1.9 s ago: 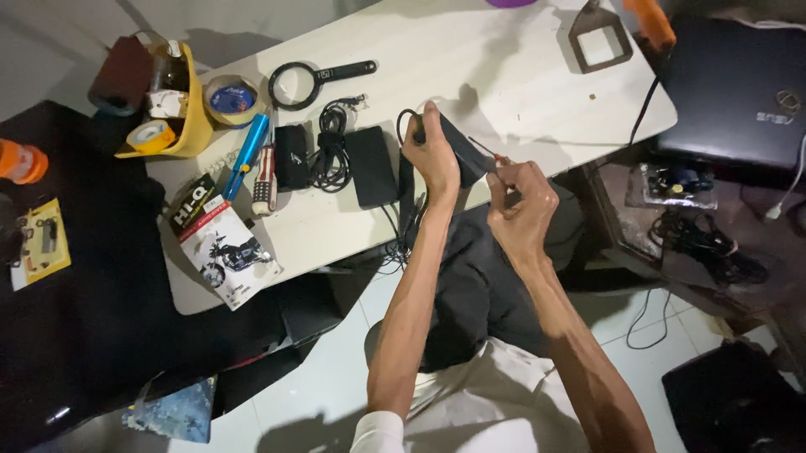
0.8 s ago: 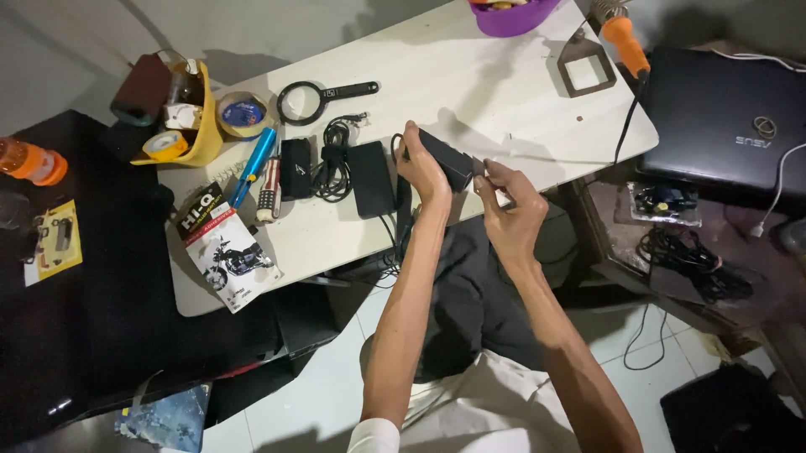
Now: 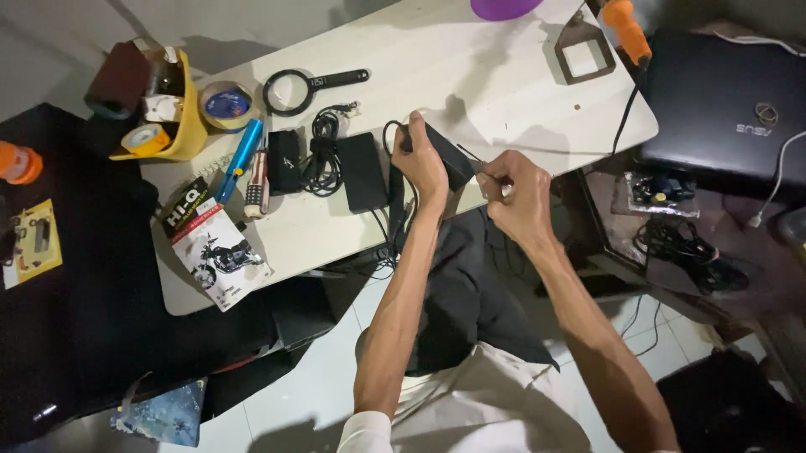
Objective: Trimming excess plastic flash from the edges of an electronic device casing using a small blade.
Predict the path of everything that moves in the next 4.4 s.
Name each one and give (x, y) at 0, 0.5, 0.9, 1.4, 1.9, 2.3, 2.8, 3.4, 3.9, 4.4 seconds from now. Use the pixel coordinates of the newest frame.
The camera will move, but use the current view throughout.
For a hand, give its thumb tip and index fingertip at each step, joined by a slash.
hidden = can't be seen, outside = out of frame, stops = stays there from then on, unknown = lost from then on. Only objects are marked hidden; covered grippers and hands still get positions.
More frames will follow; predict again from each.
small metal cutter blade: (480, 167) (479, 166) (479, 162) (479, 169) (518, 149) stops
screwdriver with amber handle: (489, 167) (486, 163) (487, 162) (489, 165) (507, 175) (501, 179) (498, 196) (496, 206) (499, 209) (489, 203)
left hand: (415, 111)/(423, 133) (414, 108)/(425, 132) (407, 111)/(420, 134) (415, 113)/(424, 134) (420, 106)/(418, 104) (410, 107)/(427, 126) (427, 114)/(438, 139) stops
right hand: (484, 176)/(488, 173) (484, 174)/(491, 171) (483, 171)/(487, 168) (482, 174)/(486, 176) (528, 159)/(522, 151) (494, 185)/(499, 169) (514, 213)/(497, 197) (506, 219)/(493, 206) (505, 219)/(496, 204) (507, 220)/(490, 205)

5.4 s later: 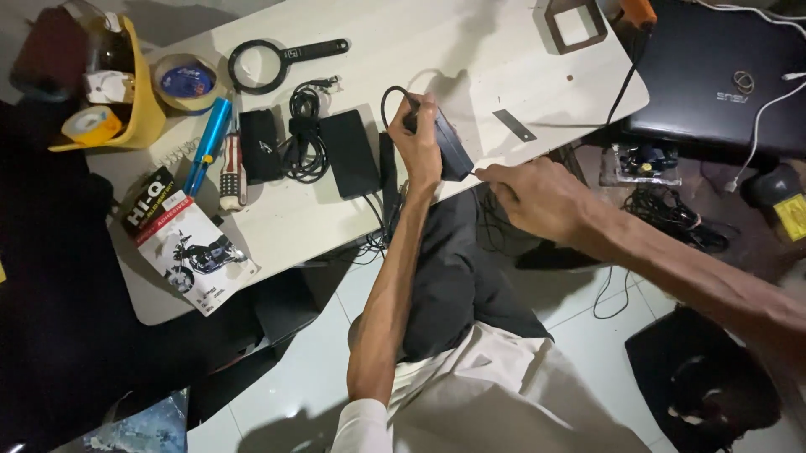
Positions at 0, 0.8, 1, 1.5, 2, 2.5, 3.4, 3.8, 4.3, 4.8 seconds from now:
black power adapter with cable: (450, 146) (446, 146) (437, 142) (431, 130) (448, 134) (459, 140) (451, 126) (462, 133) (461, 135) (439, 130)
screwdriver with amber handle: (476, 174) (475, 178) (509, 143) (476, 143) (493, 137) (500, 145) (493, 127) (499, 135) (501, 136) (527, 129)
left hand: (429, 97)/(436, 116) (430, 99)/(432, 117) (412, 93)/(427, 119) (404, 85)/(420, 80) (457, 129)/(448, 135) (471, 139)/(462, 135) (464, 126)/(454, 117) (485, 133)/(472, 135) (471, 138)/(463, 130) (454, 132)/(445, 121)
right hand: (500, 187)/(483, 183) (493, 189)/(485, 187) (520, 159)/(506, 176) (444, 148)/(451, 158) (464, 149)/(497, 171) (474, 162)/(506, 174) (462, 149)/(496, 157) (468, 156)/(499, 159) (472, 160)/(508, 171) (489, 143)/(527, 167)

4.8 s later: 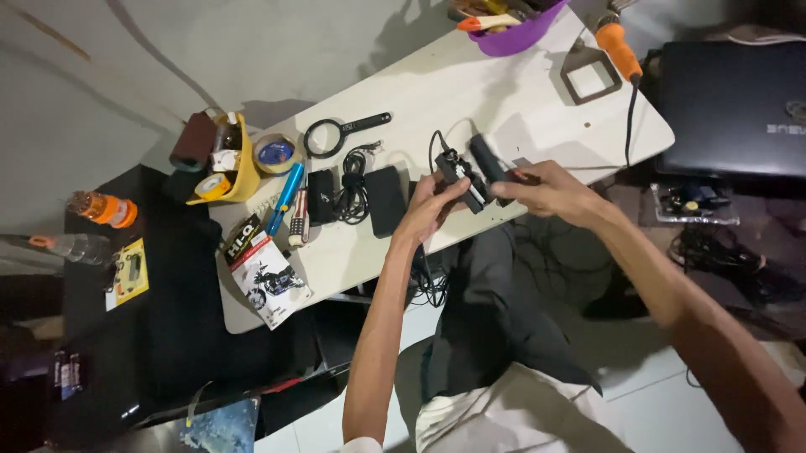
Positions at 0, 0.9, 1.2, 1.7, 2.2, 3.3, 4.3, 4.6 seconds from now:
black power adapter with cable: (461, 180) (459, 179) (446, 182) (426, 189) (422, 179) (464, 149) stops
black plastic casing half: (490, 167) (526, 142) (526, 142) (526, 142) (526, 142) (522, 145) (524, 188) (501, 197)
screwdriver with amber handle: (524, 176) (575, 119) (562, 113) (543, 125) (545, 126) (567, 132) stops
left hand: (471, 180)/(468, 172) (454, 179)/(462, 156) (429, 176)/(454, 154) (404, 159)/(446, 153) (397, 155)/(425, 148) (442, 166)/(419, 140) (496, 241)/(493, 217) (492, 201)/(493, 186)
right hand: (490, 189)/(527, 209) (579, 138)/(571, 122) (568, 135)/(560, 113) (547, 129)/(551, 112) (542, 130)/(550, 126) (539, 142)/(550, 141) (544, 185)/(549, 192) (533, 193)/(531, 201)

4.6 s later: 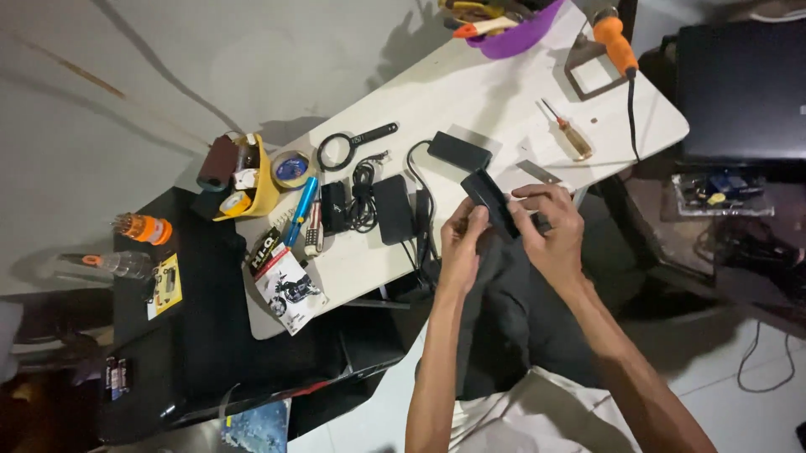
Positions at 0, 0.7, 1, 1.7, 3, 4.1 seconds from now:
black plastic casing half: (491, 205) (467, 233) (459, 249) (490, 279) (507, 307) (534, 292)
small metal cutter blade: (538, 172) (532, 185) (533, 192) (545, 254) (547, 256) (556, 253)
left hand: (482, 210)/(484, 194) (441, 228)/(477, 216) (437, 242)/(463, 235) (467, 277)/(498, 268) (488, 316)/(515, 302) (535, 303)/(538, 273)
right hand: (515, 200)/(513, 208) (546, 198)/(534, 192) (549, 194)/(543, 195) (554, 279)/(553, 271) (572, 316)/(572, 311) (571, 299)/(577, 287)

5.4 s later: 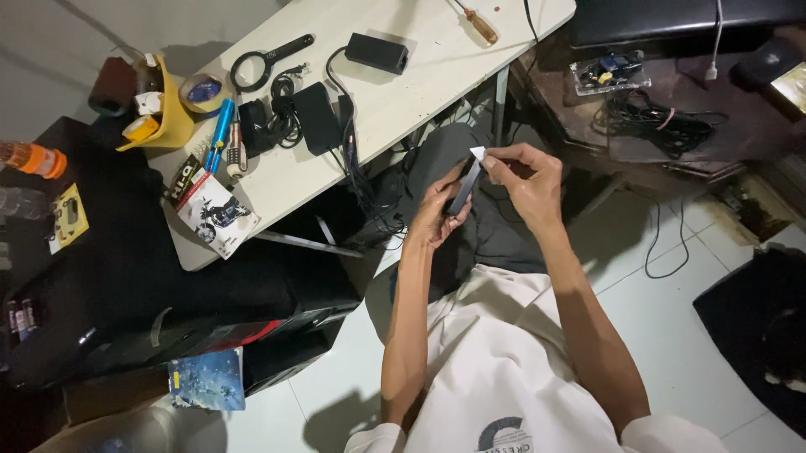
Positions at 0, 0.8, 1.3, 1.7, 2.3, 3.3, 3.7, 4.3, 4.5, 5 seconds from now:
black plastic casing half: (463, 184) (463, 180) (464, 176) (463, 173) stops
small metal cutter blade: (479, 154) (477, 155) (473, 158) (465, 165) (461, 175) stops
right hand: (487, 162)/(489, 153) (488, 164)/(489, 155) (484, 165)/(485, 157) (474, 173)/(479, 165) (472, 181)/(473, 172) stops

